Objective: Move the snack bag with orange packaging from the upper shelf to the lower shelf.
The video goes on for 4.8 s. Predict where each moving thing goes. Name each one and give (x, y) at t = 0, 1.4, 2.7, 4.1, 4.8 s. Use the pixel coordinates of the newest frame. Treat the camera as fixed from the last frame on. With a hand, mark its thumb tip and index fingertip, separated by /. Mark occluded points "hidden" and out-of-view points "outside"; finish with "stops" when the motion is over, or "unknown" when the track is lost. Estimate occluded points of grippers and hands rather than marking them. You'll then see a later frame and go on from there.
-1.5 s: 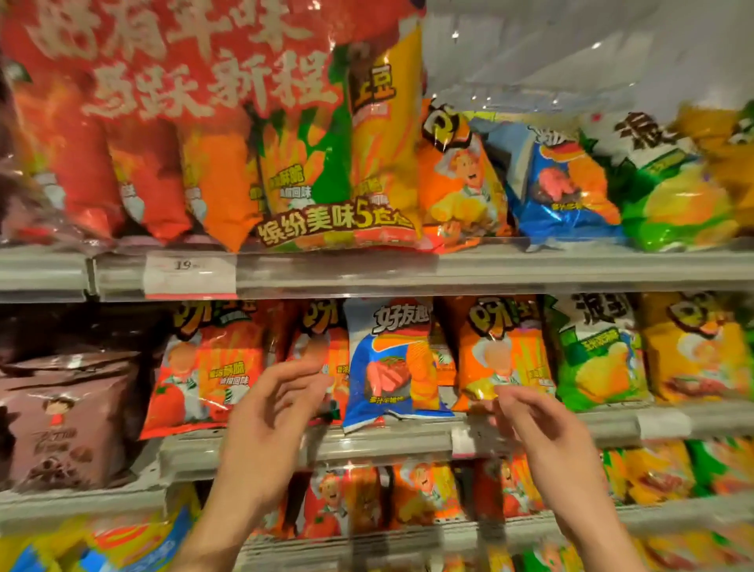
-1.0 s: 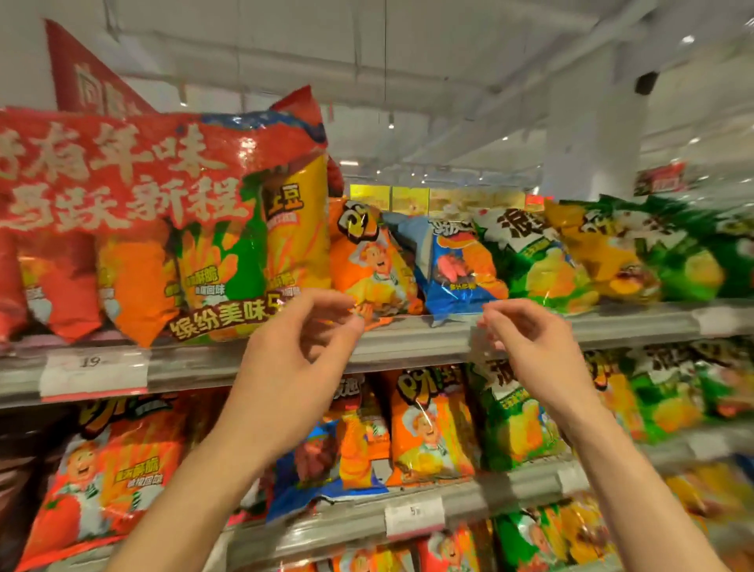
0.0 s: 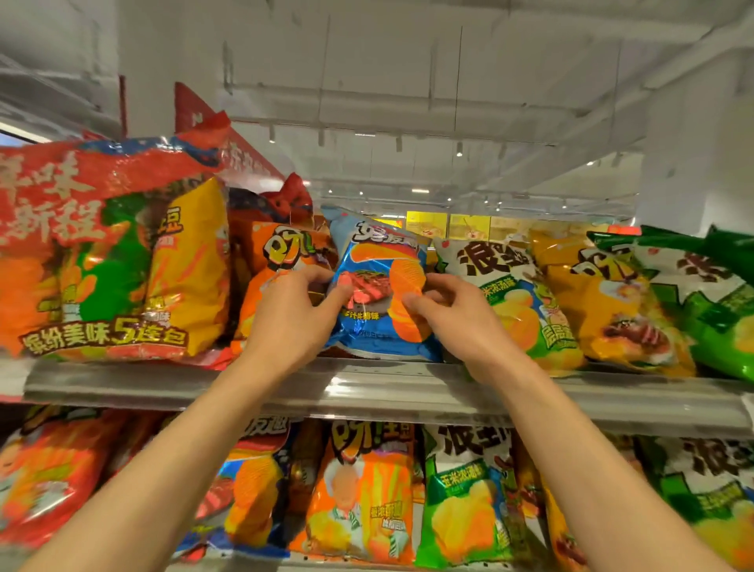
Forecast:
blue steak-flavor chip bag: (379, 287) outside outside outside outside
left hand: (350, 274)/(347, 284) outside/(610, 567) outside outside outside
right hand: (400, 291)/(421, 273) outside outside outside outside

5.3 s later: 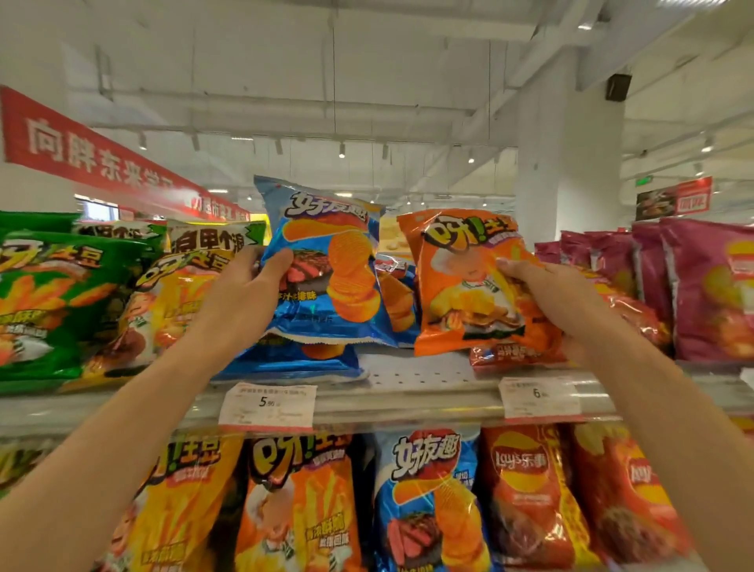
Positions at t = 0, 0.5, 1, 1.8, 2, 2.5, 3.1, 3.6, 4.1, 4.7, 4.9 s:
blue steak-flavor chip bag: (324, 265) (411, 307) (403, 312) (356, 327) (356, 327) hidden hidden hidden hidden hidden hidden
orange potato stick bag with chef: (465, 281) (515, 304) (515, 306) outside outside hidden outside outside outside outside outside
left hand: (283, 244)/(291, 252) (397, 281)/(378, 263) (382, 293)/(377, 267) outside outside unknown
right hand: (494, 258)/(492, 273) (543, 282)/(533, 294) (545, 288)/(535, 298) (156, 554)/(191, 521) outside unknown

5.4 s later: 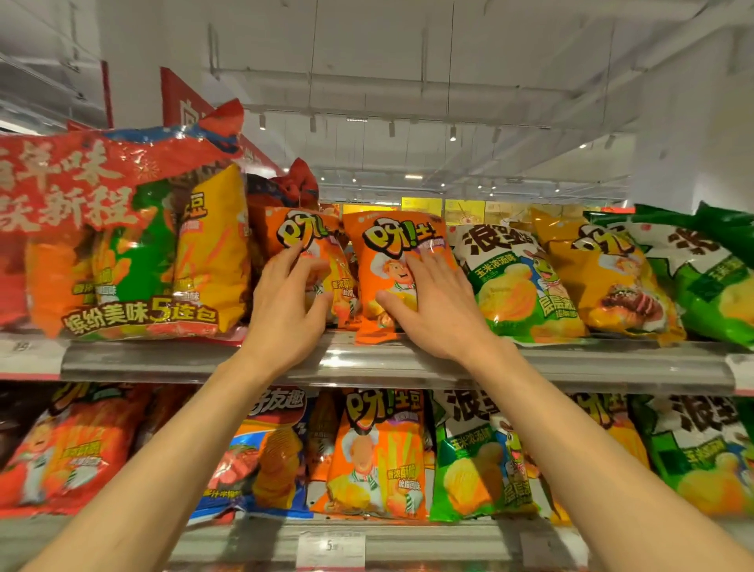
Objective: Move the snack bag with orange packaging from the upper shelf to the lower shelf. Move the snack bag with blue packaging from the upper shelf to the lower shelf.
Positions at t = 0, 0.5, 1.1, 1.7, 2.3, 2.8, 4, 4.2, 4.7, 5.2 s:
orange potato stick bag with chef: (398, 274) (381, 266) stops
green and white corn chip bag: (512, 283) (512, 283) (506, 272) (469, 251) (443, 312) (523, 457) outside outside outside outside
left hand: (327, 292)/(324, 268) (338, 283)/(333, 259) (404, 284)/(403, 269) (435, 242)/(435, 235) (456, 306)/(408, 272) (581, 532)/(499, 434) outside outside outside outside
right hand: (380, 289)/(408, 248) (441, 272)/(448, 244) (500, 274)/(544, 247) (486, 256)/(514, 215) (533, 304)/(517, 284) outside/(753, 521) outside outside outside outside

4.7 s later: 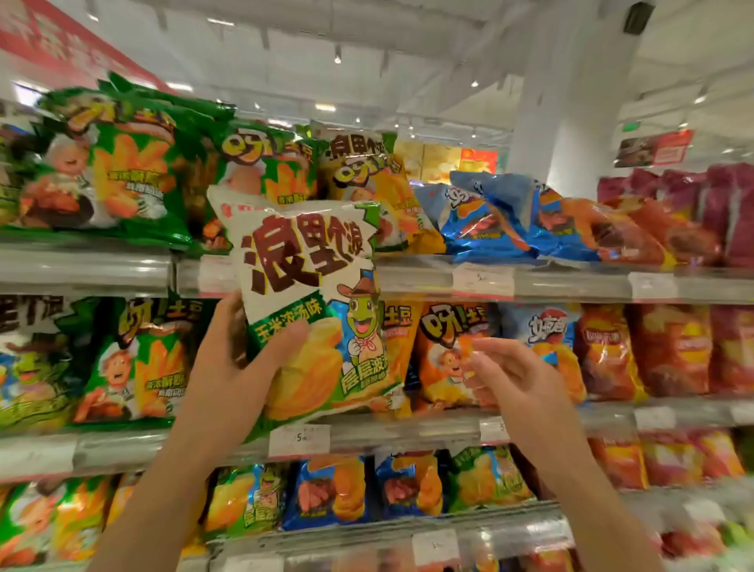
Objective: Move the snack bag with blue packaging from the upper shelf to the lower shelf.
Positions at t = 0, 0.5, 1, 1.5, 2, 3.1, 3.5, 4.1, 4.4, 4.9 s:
green and white corn chip bag: (312, 307) (313, 212) (282, 181) (365, 164) (387, 199) (360, 198) stops
yellow potato stick bag with chef: (383, 198) (383, 198) (389, 194) (487, 177) (490, 203) (349, 341) (18, 490) outside outside outside
left hand: (300, 328)/(274, 283) (296, 206)/(275, 188) (257, 162)/(236, 142) (359, 140)/(335, 137) (390, 185)/(343, 156) (144, 426)/(138, 404) outside unknown
right hand: (474, 354)/(469, 346) (401, 189)/(423, 196) (397, 176)/(414, 189) (516, 161)/(517, 174) (524, 191)/(518, 200) (393, 355)/(392, 310) (23, 549)/(105, 457) outside outside outside

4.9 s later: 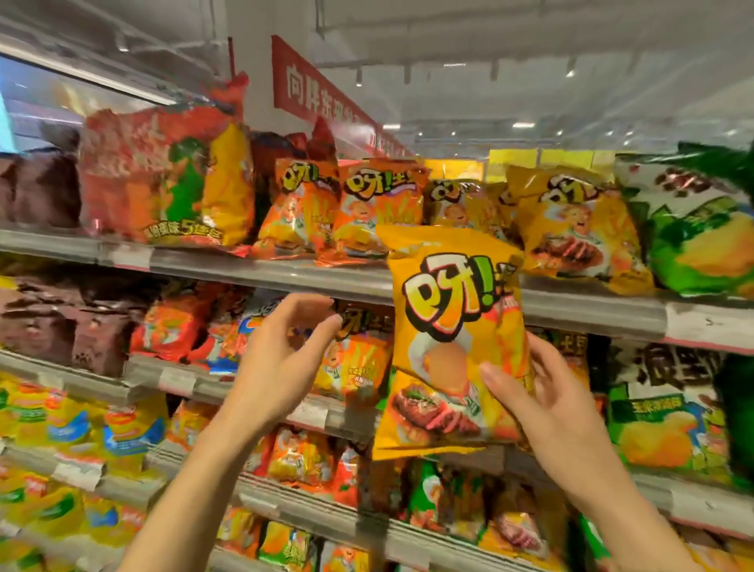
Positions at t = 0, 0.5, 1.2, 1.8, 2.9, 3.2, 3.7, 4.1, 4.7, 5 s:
yellow potato stick bag with chef: (454, 342) (456, 197) (462, 221) stops
green and white corn chip bag: (695, 226) (695, 226) (695, 226) (695, 226) (695, 226) (707, 231) (716, 229) (737, 186) outside outside
left hand: (337, 316)/(335, 307) (379, 217)/(365, 200) (370, 223)/(367, 205) (360, 243)/(358, 230) outside/(752, 226) outside/(684, 218) outside/(711, 191) outside/(723, 148) outside outside
right hand: (487, 375)/(497, 329) (475, 192)/(493, 187) (444, 220)/(474, 193) (474, 238)/(488, 220) outside outside outside outside outside outside

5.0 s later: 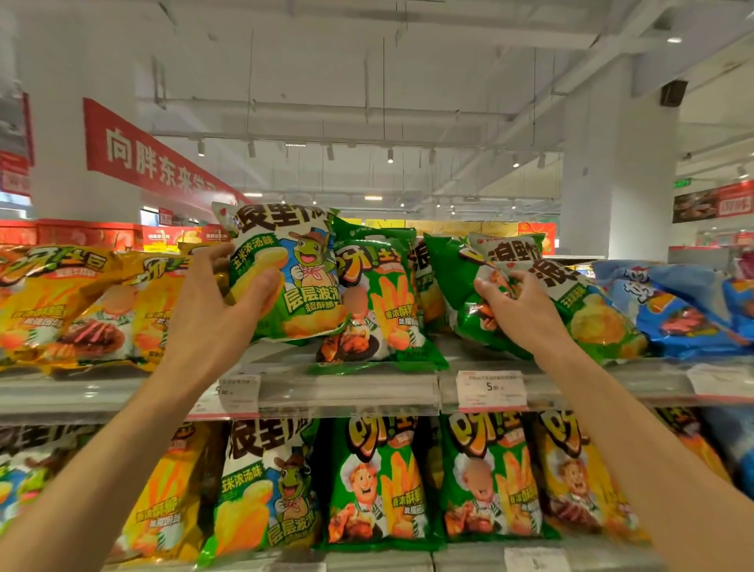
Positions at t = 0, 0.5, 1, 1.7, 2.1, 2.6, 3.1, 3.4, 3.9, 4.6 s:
green and white corn chip bag: (283, 271) (247, 270) (78, 273) (62, 280) (181, 261) (404, 235) (472, 298) (468, 302) (476, 307) (476, 307)
green potato stick bag with chef: (477, 295) (426, 246) (194, 243) (215, 297) (239, 336) (247, 294) (277, 301) (265, 308) stops
left hand: (273, 266)/(231, 239) (228, 259)/(186, 238) (32, 259)/outside (22, 273)/outside (136, 258)/(105, 225) (277, 278)/(239, 244) (297, 304)/(267, 271) (353, 315)/(330, 279) (388, 333)/(361, 289) (348, 468)/(343, 444)
right hand: (473, 278)/(504, 273) (425, 234)/(463, 210) (205, 235)/(260, 203) (224, 290)/(254, 273) (235, 233)/(268, 232) (426, 218)/(448, 213) (503, 288)/(513, 273) (478, 288)/(508, 270) (470, 307)/(501, 278) (485, 473)/(481, 465)

